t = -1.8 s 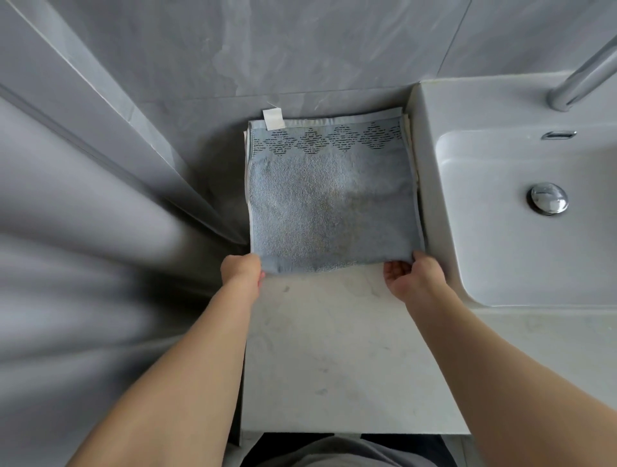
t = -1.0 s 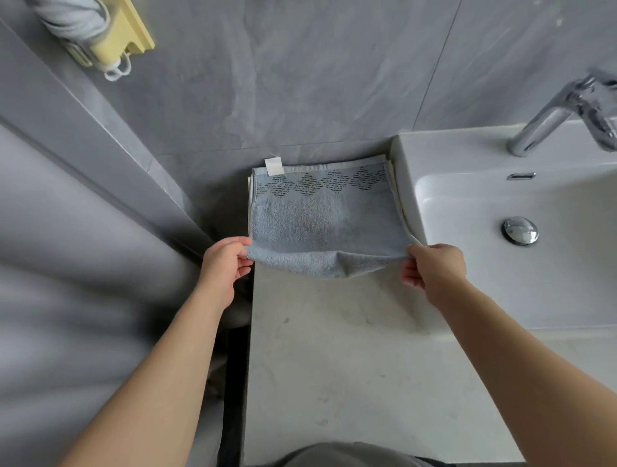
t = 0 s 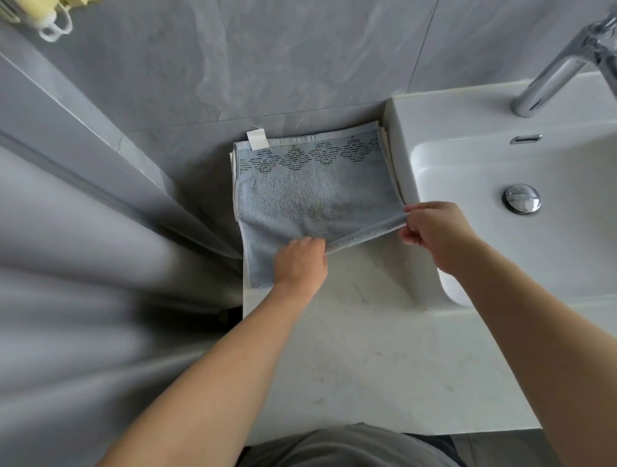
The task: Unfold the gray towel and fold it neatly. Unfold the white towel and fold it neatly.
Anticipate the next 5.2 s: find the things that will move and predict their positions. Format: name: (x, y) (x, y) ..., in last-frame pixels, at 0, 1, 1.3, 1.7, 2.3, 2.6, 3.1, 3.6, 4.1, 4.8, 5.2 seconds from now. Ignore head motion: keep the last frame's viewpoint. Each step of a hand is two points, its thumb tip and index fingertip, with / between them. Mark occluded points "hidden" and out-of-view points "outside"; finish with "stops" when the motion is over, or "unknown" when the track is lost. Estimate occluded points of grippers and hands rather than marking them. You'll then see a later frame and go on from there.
gray-blue towel: (316, 197) (313, 174) (314, 173) (327, 165) (318, 178) (318, 177) (317, 172) (327, 167) stops
left hand: (315, 251)/(314, 251) (235, 154)/(239, 163) (233, 150)/(236, 160) (326, 166)/(316, 142) (288, 170)/(276, 145) (286, 171)/(275, 144) (283, 162)/(270, 140) (404, 204)/(387, 173) (525, 225)/(507, 188) outside outside
right hand: (413, 221)/(402, 214) (380, 125)/(379, 123) (346, 140)/(364, 115) (334, 159)/(342, 137) (339, 158)/(345, 133) (340, 158)/(345, 134) (344, 157)/(347, 135) (490, 208)/(495, 175) outside outside outside

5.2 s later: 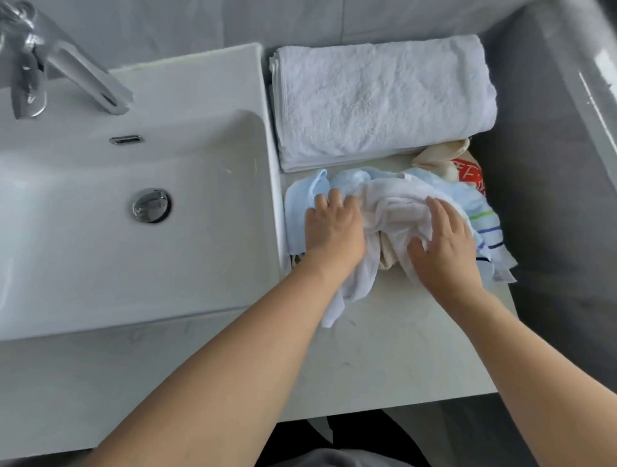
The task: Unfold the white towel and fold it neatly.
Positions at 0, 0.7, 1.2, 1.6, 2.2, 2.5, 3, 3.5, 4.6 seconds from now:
white towel with gold lettering: (388, 217) (384, 258) (327, 264) (135, 330) outside outside outside outside outside
left hand: (347, 224)/(348, 207) (378, 299)/(362, 292) (281, 298)/(284, 290) (91, 372)/(81, 379) outside outside outside outside outside
right hand: (416, 238)/(432, 199) (428, 225)/(440, 214) (404, 236)/(407, 240) (188, 275)/(218, 271) outside outside outside outside outside

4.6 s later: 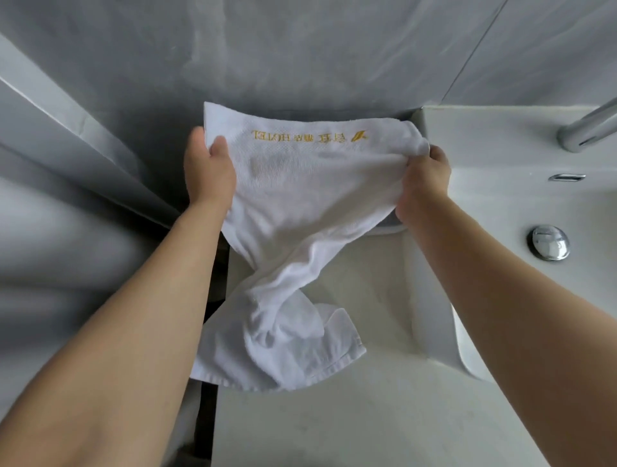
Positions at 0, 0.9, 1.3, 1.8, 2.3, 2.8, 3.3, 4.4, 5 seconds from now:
white towel with gold lettering: (294, 236) (294, 240) (304, 252) (307, 273) (315, 281) (320, 294) (317, 308) (328, 359) (328, 336)
left hand: (215, 140)/(216, 148) (258, 261)/(256, 272) (289, 304)/(273, 323) (262, 320)/(266, 312) (260, 267)/(268, 266) (262, 296)/(269, 291) (247, 352)/(243, 349) (234, 452)/(240, 446) (315, 404)/(302, 360)
right hand: (414, 162)/(406, 151) (334, 250)/(328, 246) (365, 227)/(347, 237) (362, 260)/(354, 258) (367, 315)/(364, 314) (396, 304)/(392, 305) (374, 381)/(373, 379) (444, 438)/(436, 441) (365, 357)/(366, 324)

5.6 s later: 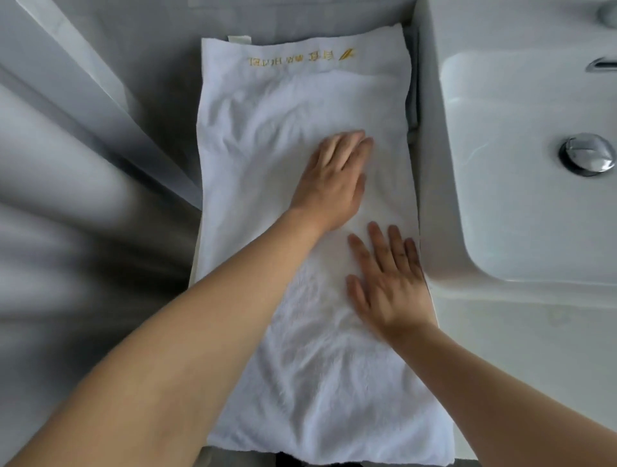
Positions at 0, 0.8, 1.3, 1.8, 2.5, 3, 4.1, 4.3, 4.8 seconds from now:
white towel with gold lettering: (323, 250) (334, 237) (322, 241) (322, 233) (314, 206) (314, 189) (320, 183) (322, 184) (311, 182)
left hand: (357, 177)/(361, 144) (403, 147)/(406, 98) (307, 208)/(302, 172) (311, 210)/(304, 173) (304, 89)/(303, 64) (316, 96)/(309, 60) (309, 92)/(305, 60) (309, 103)/(301, 72) (265, 106)/(255, 78)
right hand: (352, 277)/(357, 238) (354, 274)/(357, 235) (356, 271)/(358, 234) (328, 107)/(336, 71) (337, 108)/(356, 65) (342, 75)/(355, 45) (357, 73)/(378, 45) (355, 72)/(374, 44) (340, 83)/(347, 51)

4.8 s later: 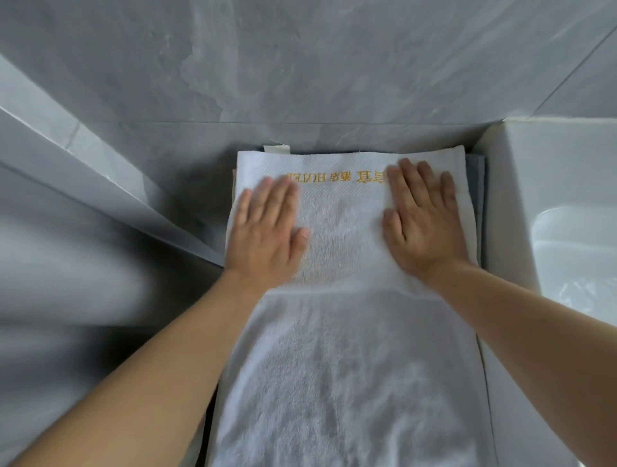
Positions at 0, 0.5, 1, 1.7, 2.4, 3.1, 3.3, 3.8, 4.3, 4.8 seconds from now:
white towel with gold lettering: (355, 323) (358, 329) (357, 334) (350, 351) (337, 377) (348, 404) (338, 418) (339, 435) (344, 429) (345, 451)
left hand: (302, 228)/(290, 188) (318, 315)/(324, 273) (325, 342)/(339, 295) (326, 335)/(335, 290) (266, 388)/(257, 334) outside/(302, 409) outside/(256, 455) outside outside outside
right hand: (392, 208)/(398, 166) (385, 210)/(395, 168) (387, 212)/(396, 170) (373, 354)/(375, 307) (378, 366)/(384, 317) outside/(389, 413) outside/(390, 412) outside/(389, 412) outside outside

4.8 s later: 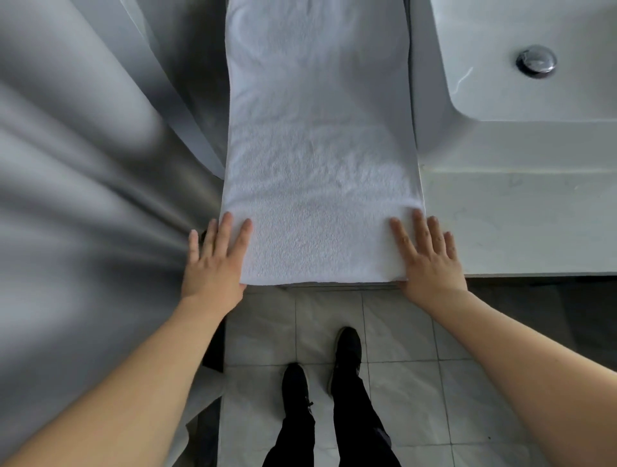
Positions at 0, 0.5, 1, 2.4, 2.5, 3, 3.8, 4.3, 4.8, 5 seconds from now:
white towel with gold lettering: (321, 120) (322, 127) (337, 98) (319, 43) (319, 46) (327, 51) (320, 37) (324, 45) (321, 35) (321, 44)
left hand: (244, 279)/(243, 217) (227, 278)/(229, 275) (214, 211)/(219, 193) outside outside outside outside outside (316, 65)/(311, 31) (312, 79)/(310, 41)
right hand: (402, 273)/(403, 215) (396, 276)/(416, 273) (448, 215)/(446, 205) outside outside outside outside outside (343, 57)/(346, 34) (344, 75)/(348, 42)

